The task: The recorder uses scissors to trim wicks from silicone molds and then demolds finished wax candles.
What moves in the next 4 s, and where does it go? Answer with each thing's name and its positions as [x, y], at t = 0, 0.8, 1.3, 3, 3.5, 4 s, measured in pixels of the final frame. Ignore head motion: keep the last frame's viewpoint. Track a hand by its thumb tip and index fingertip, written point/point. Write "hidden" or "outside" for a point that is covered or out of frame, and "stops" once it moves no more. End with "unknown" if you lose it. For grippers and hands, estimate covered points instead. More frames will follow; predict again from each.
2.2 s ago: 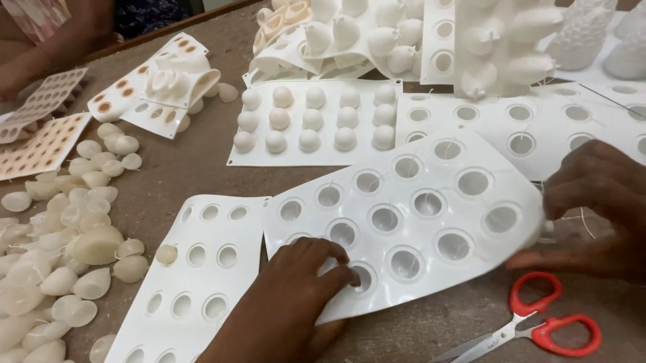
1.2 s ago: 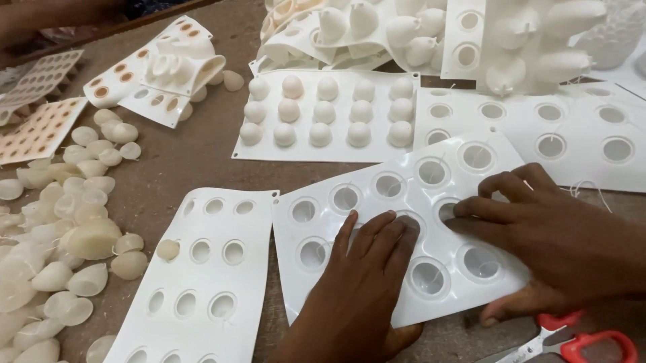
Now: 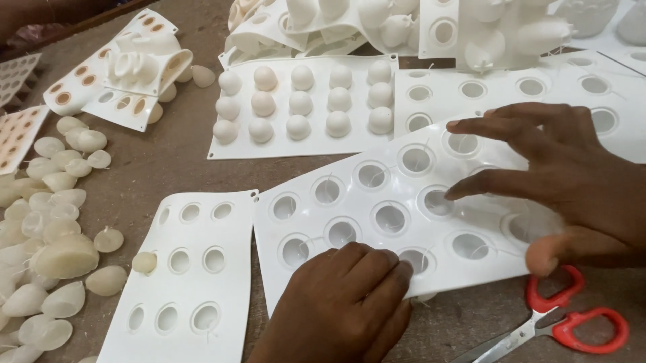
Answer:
white silicone mold with fifteen egg-shaped cavities and wicks: [390, 218] [393, 240] [394, 237] [404, 204] stops
left hand: [409, 303]/[404, 275] [416, 293]/[402, 297] [348, 295]/[359, 257] [293, 261]/[290, 260] [328, 261]/[329, 240] [308, 213]/[309, 201]
right hand: [531, 274]/[461, 192] [497, 299]/[445, 231] [594, 222]/[532, 171] unknown

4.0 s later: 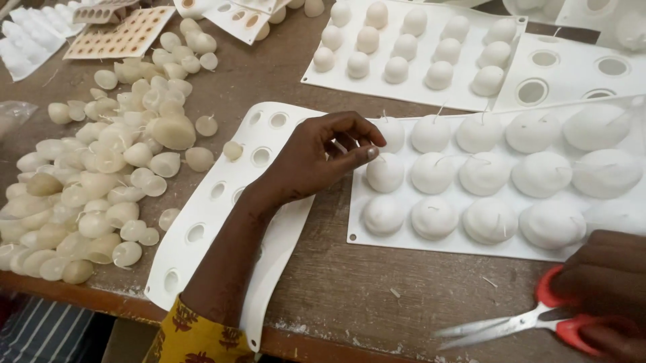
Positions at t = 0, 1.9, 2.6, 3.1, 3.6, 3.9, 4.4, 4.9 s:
red-handled scissors: hidden [477, 171] [456, 173] [453, 172] [447, 175] [444, 175] [448, 175] [449, 177]
left hand: [376, 158]/[379, 148] [365, 194]/[378, 162] [376, 169]/[377, 163] [377, 159]/[380, 165] [389, 161]/[376, 173] [363, 116]/[375, 167] [356, 107]/[375, 168] [355, 106]/[375, 167]

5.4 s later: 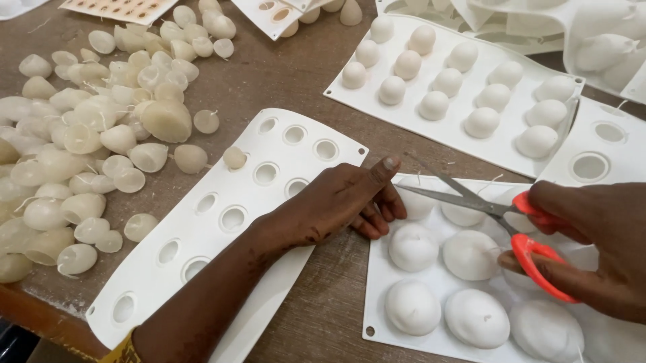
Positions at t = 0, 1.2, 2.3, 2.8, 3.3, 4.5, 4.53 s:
red-handled scissors: [492, 209] [475, 206] [460, 204] [514, 211] [565, 217] [560, 232] [561, 234]
left hand: [394, 157]/[395, 215] [396, 202]/[430, 179] [388, 208]/[432, 183] [395, 198]/[434, 146] [436, 200]/[457, 168] [495, 153]/[496, 155] [497, 157]/[497, 159]
right hand: [507, 263]/[536, 237] [501, 249]/[557, 246] [489, 243]/[537, 243] unknown

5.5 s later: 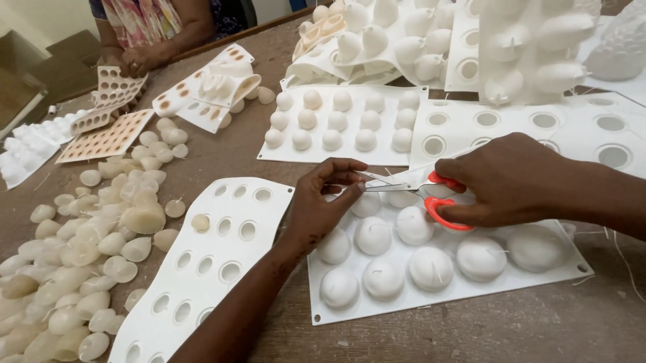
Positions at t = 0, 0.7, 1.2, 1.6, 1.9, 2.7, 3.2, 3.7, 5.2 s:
red-handled scissors: [412, 186] [398, 192] [394, 191] [394, 191] [407, 190] [436, 181] [426, 179] [424, 178] [537, 110]
left hand: [362, 188]/[363, 170] [360, 187]/[358, 168] [358, 186]/[357, 168] [358, 185]/[357, 169] [351, 179]/[350, 163] [375, 205]/[382, 177] [384, 211]/[391, 178] [384, 213]/[390, 179] [384, 205]/[385, 167]
right hand: [443, 212]/[463, 192] [426, 215]/[450, 198] [420, 215]/[443, 200] [423, 213]/[448, 199] [438, 209]/[450, 185] [463, 207]/[503, 187] [455, 204]/[488, 185] [455, 200]/[487, 184] [597, 152]/[609, 91]

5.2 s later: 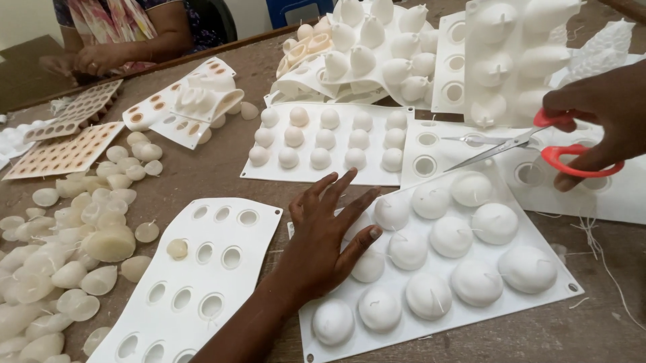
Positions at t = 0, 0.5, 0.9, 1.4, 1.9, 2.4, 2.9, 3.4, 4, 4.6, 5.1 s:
red-handled scissors: [513, 143] [468, 175] [458, 179] [461, 178] [462, 175] [515, 127] [601, 176] [568, 193] [533, 198] stops
left hand: [378, 234]/[378, 193] [376, 233]/[375, 196] [375, 232]/[375, 197] [377, 232]/[377, 199] [378, 232]/[377, 201] [371, 240]/[369, 206] [367, 236]/[368, 203] stops
right hand: [567, 185]/[575, 129] [519, 203]/[523, 167] [501, 197]/[520, 174] [505, 192]/[525, 171] [503, 190]/[513, 169] [550, 164]/[568, 122] [630, 211]/outside [604, 222]/[613, 180] [569, 230]/[583, 189] [575, 229]/[588, 193] [578, 235]/[588, 196]

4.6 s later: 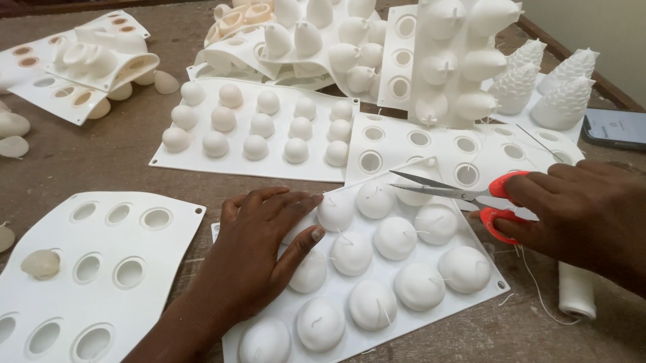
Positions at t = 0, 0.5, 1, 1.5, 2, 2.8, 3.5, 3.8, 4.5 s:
white silicone mold with fifteen egg-shaped cavities and wicks: [351, 253] [352, 253] [351, 254] [351, 255] [352, 254] [369, 252] stops
red-handled scissors: [466, 196] [468, 196] [470, 198] [467, 201] [522, 212] [497, 227] [479, 225] [476, 226] [473, 227]
left hand: [317, 235]/[317, 200] [317, 233]/[315, 200] [316, 235]/[316, 199] [316, 236]/[315, 201] [318, 235]/[317, 200] [418, 233]/[413, 222] [439, 221]/[433, 218] [443, 220]/[438, 219] [445, 217]/[438, 218]
right hand: [499, 225]/[509, 193] [501, 230]/[510, 196] [502, 229]/[514, 202] [494, 234]/[511, 203] [547, 241]/[554, 199] [540, 255]/[526, 215] [514, 253]/[511, 213] [505, 253]/[510, 215] [509, 255]/[517, 225]

